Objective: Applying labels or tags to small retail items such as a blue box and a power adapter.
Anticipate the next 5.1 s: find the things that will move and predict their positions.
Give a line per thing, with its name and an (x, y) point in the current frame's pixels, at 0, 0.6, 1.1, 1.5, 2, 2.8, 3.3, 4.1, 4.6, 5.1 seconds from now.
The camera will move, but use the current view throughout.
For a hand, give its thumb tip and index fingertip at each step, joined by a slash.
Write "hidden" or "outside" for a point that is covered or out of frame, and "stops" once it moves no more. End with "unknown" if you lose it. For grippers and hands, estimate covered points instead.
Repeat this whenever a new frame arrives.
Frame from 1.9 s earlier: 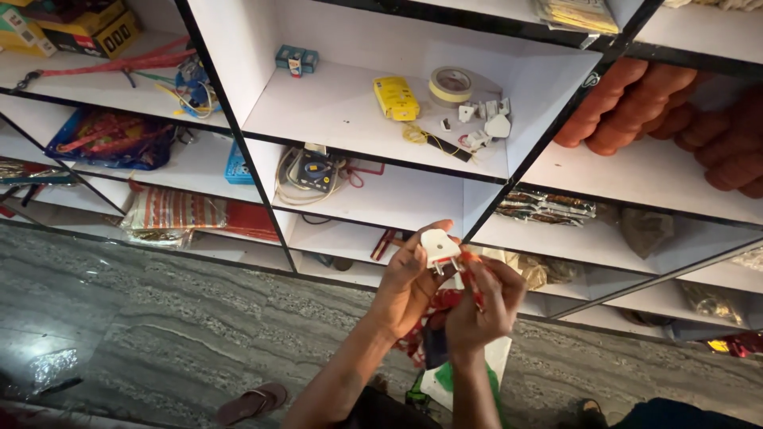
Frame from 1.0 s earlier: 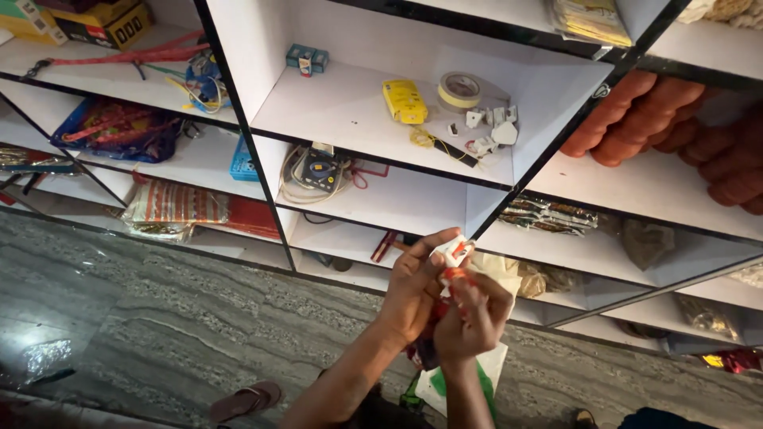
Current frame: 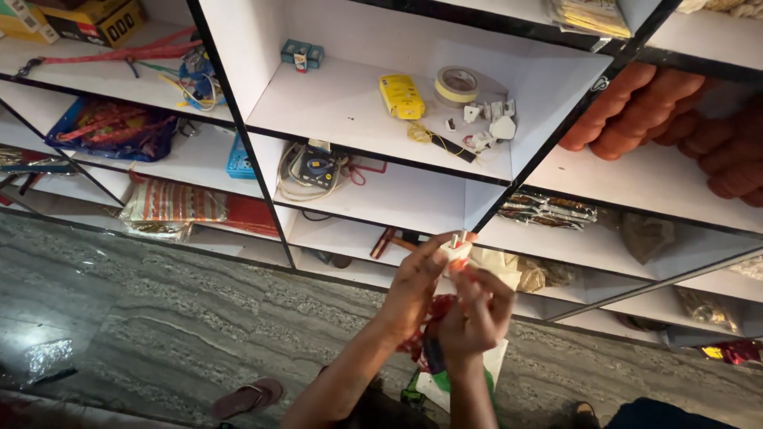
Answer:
left hand: (443, 255)/(466, 241) (443, 256)/(439, 235) (449, 267)/(444, 237) (450, 266)/(450, 248) (449, 267)/(452, 259) (447, 268)/(451, 256) (453, 277)/(444, 246) (447, 268)/(452, 240) stops
right hand: (464, 279)/(458, 274) (468, 281)/(463, 276) (461, 290)/(455, 283) (463, 283)/(470, 281) (461, 284)/(459, 283) (466, 288)/(461, 284) (473, 284)/(476, 277) (470, 280)/(469, 275) (480, 283)/(478, 267) (470, 292)/(461, 280)

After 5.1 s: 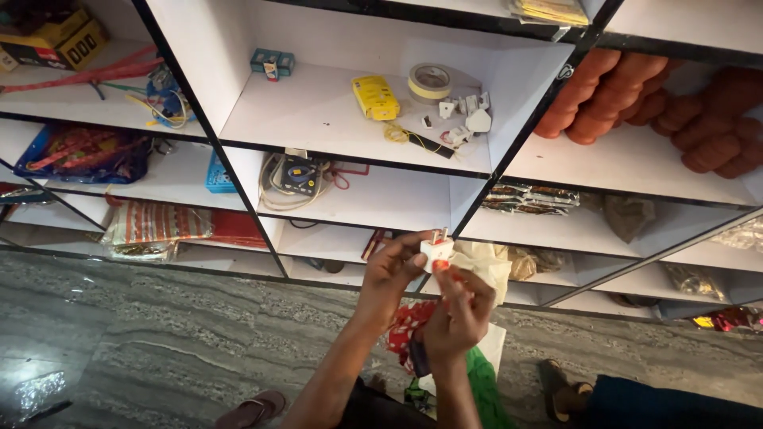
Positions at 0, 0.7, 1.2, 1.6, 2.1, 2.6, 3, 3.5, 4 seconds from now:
white plug adapter: (436, 253) (421, 253) (431, 262) (427, 261) (431, 264) (423, 253) (429, 253) (426, 252) (410, 247)
left hand: (426, 260)/(431, 236) (425, 264)/(421, 232) (430, 265)/(432, 238) (425, 265)/(426, 239) (429, 267)/(432, 240) (422, 262)/(417, 244) (426, 259)/(425, 231) (423, 260)/(423, 234) (409, 254)/(406, 229)
right hand: (451, 283)/(440, 272) (446, 285)/(443, 278) (452, 276)/(448, 271) (445, 276)/(447, 273) (443, 282)/(445, 279) (446, 276)/(445, 274) (454, 277)/(454, 268) (451, 273)/(452, 262) (434, 282)/(430, 270)

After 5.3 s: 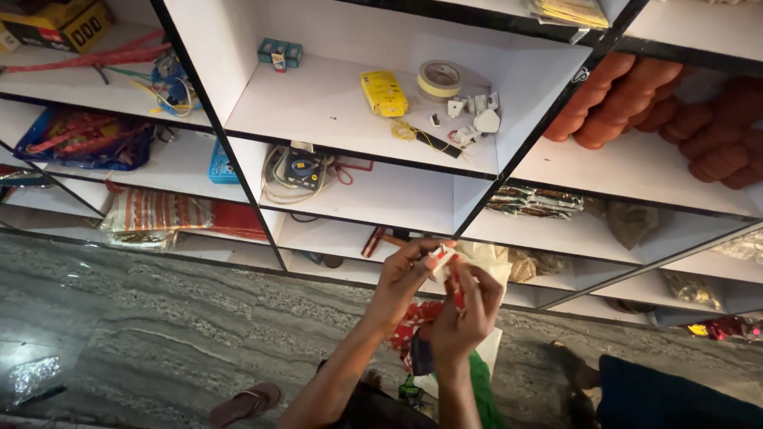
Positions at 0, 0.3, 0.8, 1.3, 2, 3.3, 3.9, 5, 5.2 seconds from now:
white plug adapter: (441, 262) (430, 270) (427, 266) (426, 272) (432, 270) (429, 253) (429, 252) (444, 256) (445, 254)
red patterned cloth: (418, 330) (416, 327) (410, 334) (412, 329) (416, 331) (403, 338) (416, 320) (425, 324) (421, 326)
left hand: (434, 259)/(447, 244) (419, 253)/(436, 260) (414, 245)/(428, 264) (413, 250)/(421, 270) (423, 248)/(429, 266) (429, 273)/(423, 235) (421, 246)/(422, 236) (438, 264)/(448, 242) (436, 263)/(444, 241)
right hand: (458, 283)/(457, 265) (457, 288)/(451, 267) (433, 296)/(421, 288) (443, 284)/(434, 277) (447, 285)/(436, 278) (441, 283)/(433, 269) (448, 271)/(444, 255) (467, 274)/(463, 255) (456, 279)/(451, 260)

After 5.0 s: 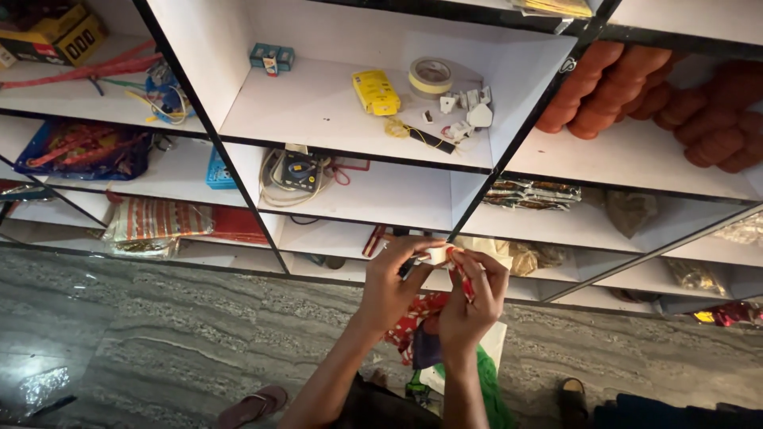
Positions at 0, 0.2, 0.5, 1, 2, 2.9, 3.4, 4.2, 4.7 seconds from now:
red patterned cloth: (421, 324) (417, 326) (428, 321) (417, 329) (420, 323) (416, 331) (431, 321) (431, 338) (433, 330)
left hand: (431, 263)/(441, 240) (430, 262)/(437, 240) (431, 260)/(427, 240) (426, 257)/(436, 229) (419, 256)/(430, 229) (425, 265)/(422, 225) (426, 281)/(432, 239) (422, 272)/(433, 240) (417, 274)/(439, 249)
right hand: (462, 272)/(457, 253) (451, 278)/(445, 259) (470, 266)/(471, 254) (448, 271)/(441, 262) (454, 270)/(438, 260) (443, 272)/(439, 260) (467, 262)/(464, 260) (465, 278)/(462, 268) (480, 263)/(483, 258)

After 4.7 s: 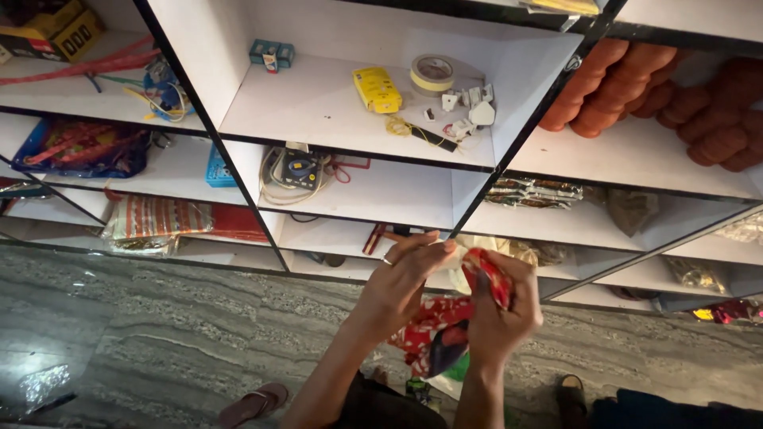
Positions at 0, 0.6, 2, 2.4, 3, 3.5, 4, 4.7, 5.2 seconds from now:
white plug adapter: (451, 257) (445, 256) (432, 258) (449, 267) (455, 273) (440, 261) (426, 261) (457, 270) (447, 271)
left hand: (423, 272)/(447, 248) (420, 269)/(442, 250) (429, 278)/(433, 230) (441, 285)/(451, 244) (451, 296)/(457, 247) (447, 285)/(442, 240) (419, 279)/(422, 239) (451, 291)/(457, 246) (451, 295)/(451, 241)
right hand: (486, 262)/(489, 256) (470, 282)/(466, 272) (502, 286)/(502, 281) (481, 276)/(478, 272) (478, 277)/(478, 275) (458, 283)/(460, 276) (477, 283)/(481, 274) (471, 278)/(472, 280) (465, 283)/(464, 279)

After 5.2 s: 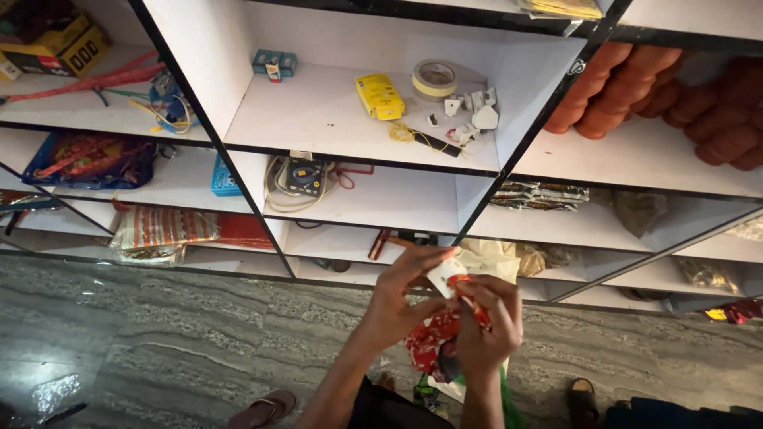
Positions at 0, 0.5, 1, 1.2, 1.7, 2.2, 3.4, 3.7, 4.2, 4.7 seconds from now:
white plug adapter: (447, 276) (455, 277) (457, 267) (468, 277) (459, 272) (455, 280) (447, 262) (439, 254) (439, 250) (442, 247)
left hand: (452, 300)/(451, 246) (445, 291)/(449, 251) (448, 283)/(452, 248) (452, 288)/(460, 260) (444, 281)/(454, 255) (438, 289)/(449, 259) (443, 271)/(445, 248) (439, 263)/(440, 241) (437, 257)/(437, 236) (441, 253)/(439, 231)
right hand: (466, 288)/(466, 284) (482, 287)/(479, 284) (476, 284)/(479, 281) (489, 283)/(493, 278) (465, 288)/(469, 292) (472, 290)/(476, 287) (462, 281)/(465, 276) (457, 279)/(456, 275) stops

